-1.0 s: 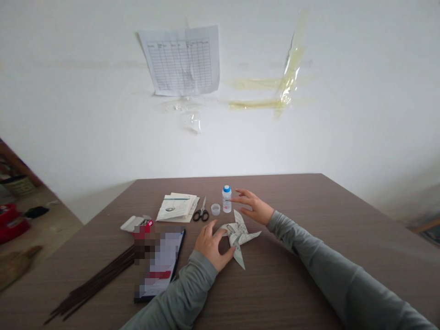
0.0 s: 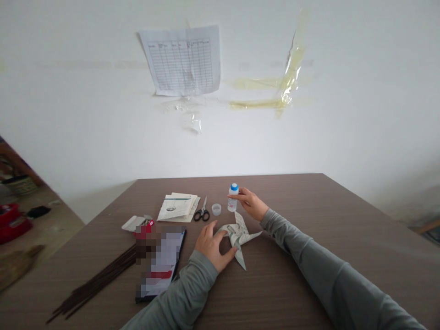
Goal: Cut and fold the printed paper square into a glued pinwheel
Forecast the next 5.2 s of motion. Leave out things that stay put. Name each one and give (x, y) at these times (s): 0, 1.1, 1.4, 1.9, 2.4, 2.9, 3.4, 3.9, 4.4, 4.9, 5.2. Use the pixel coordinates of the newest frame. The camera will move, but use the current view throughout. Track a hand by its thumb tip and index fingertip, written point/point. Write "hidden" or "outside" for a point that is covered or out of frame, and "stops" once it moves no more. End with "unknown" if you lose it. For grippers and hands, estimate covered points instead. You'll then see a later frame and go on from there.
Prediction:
white glue bottle with blue top: (233, 198) (257, 208) (260, 208) (257, 205) (247, 217) (246, 220) stops
left hand: (233, 248)/(227, 233) (231, 247)/(228, 234) (230, 247)/(228, 233) (233, 247)/(229, 235) (233, 246)/(229, 234) (233, 245)/(229, 233) (232, 243)/(233, 233) stops
right hand: (240, 202)/(225, 198) (267, 209)/(249, 207) (269, 208)/(251, 203) (252, 210)/(254, 209) (239, 222)/(249, 227) (239, 227)/(248, 229) (240, 232)/(246, 229) stops

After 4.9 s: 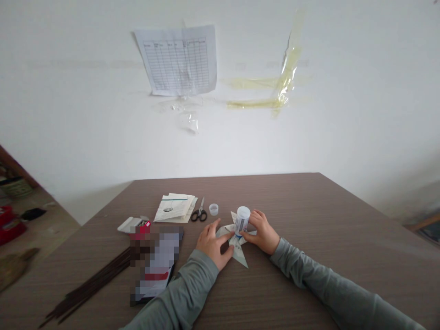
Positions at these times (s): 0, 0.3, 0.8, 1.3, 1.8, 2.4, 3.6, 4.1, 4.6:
folded printed paper pinwheel: (236, 239) (236, 239) (237, 237) (236, 237) (236, 237) (235, 236) (233, 236) (228, 235) (227, 235)
white glue bottle with blue top: (242, 221) (242, 221) (254, 210) (257, 210) (255, 206) (252, 208) (249, 206) (233, 198) (225, 199)
left hand: (227, 247)/(231, 233) (229, 246)/(231, 233) (229, 247)/(232, 233) (229, 247)/(231, 233) (227, 246)/(231, 234) (228, 246)/(231, 230) (227, 246)/(224, 229) (219, 245)/(220, 229) (218, 247)/(219, 230)
right hand: (238, 232)/(240, 228) (238, 232)/(239, 228) (244, 217)/(245, 215) (249, 213)/(248, 200) (255, 206)/(251, 201) (252, 211)/(251, 213) (247, 211)/(249, 203) (229, 204)/(232, 196) (222, 204)/(223, 196)

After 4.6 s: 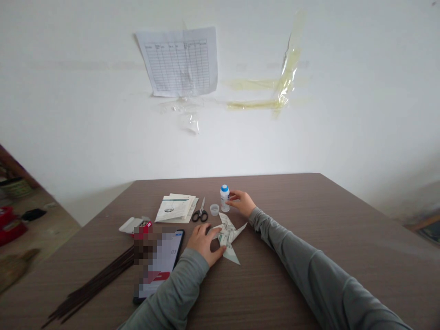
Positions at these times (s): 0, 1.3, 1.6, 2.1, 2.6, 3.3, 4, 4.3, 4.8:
left hand: (219, 246)/(220, 229) (223, 244)/(223, 229) (224, 241)/(225, 232) (227, 243)/(227, 235) (228, 245)/(231, 235) stops
right hand: (223, 203)/(223, 196) (243, 233)/(233, 230) (240, 235)/(230, 233) stops

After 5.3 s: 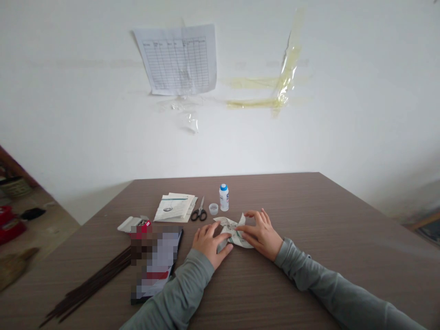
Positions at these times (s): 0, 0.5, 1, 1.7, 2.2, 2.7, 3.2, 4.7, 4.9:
folded printed paper pinwheel: (232, 232) (233, 232) (233, 233) (236, 237) (240, 237) stops
left hand: (226, 245)/(230, 236) (227, 245)/(230, 236) (227, 246)/(230, 237) (228, 243)/(231, 236) (219, 238)/(222, 231) (217, 238)/(221, 231) (196, 235)/(200, 229) unknown
right hand: (241, 233)/(233, 229) (242, 234)/(237, 233) (250, 226)/(247, 225) (248, 232)/(248, 226) (249, 229)/(252, 227) (252, 224)/(252, 222) (256, 228)/(251, 222) stops

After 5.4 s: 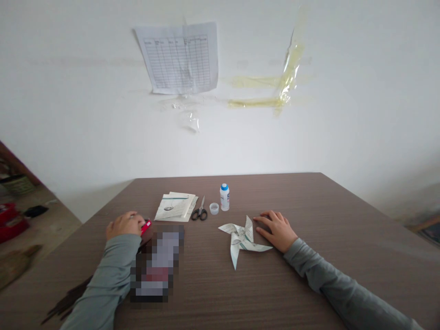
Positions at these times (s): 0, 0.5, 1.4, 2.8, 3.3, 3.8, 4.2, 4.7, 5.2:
left hand: (137, 220)/(141, 227) (136, 222)/(140, 226) (142, 215)/(145, 222) (229, 231)/(231, 235) (231, 232)/(232, 236) (231, 233)/(232, 235) (230, 235)/(234, 237) (232, 235)/(235, 236) (230, 228)/(236, 225)
right hand: (257, 227)/(251, 220) (256, 228)/(251, 220) (257, 227)/(251, 220) (236, 232)/(235, 235) (237, 235)/(236, 237) (237, 233)/(237, 236) (237, 234)/(237, 236) (238, 234)/(238, 235) (242, 234)/(244, 236)

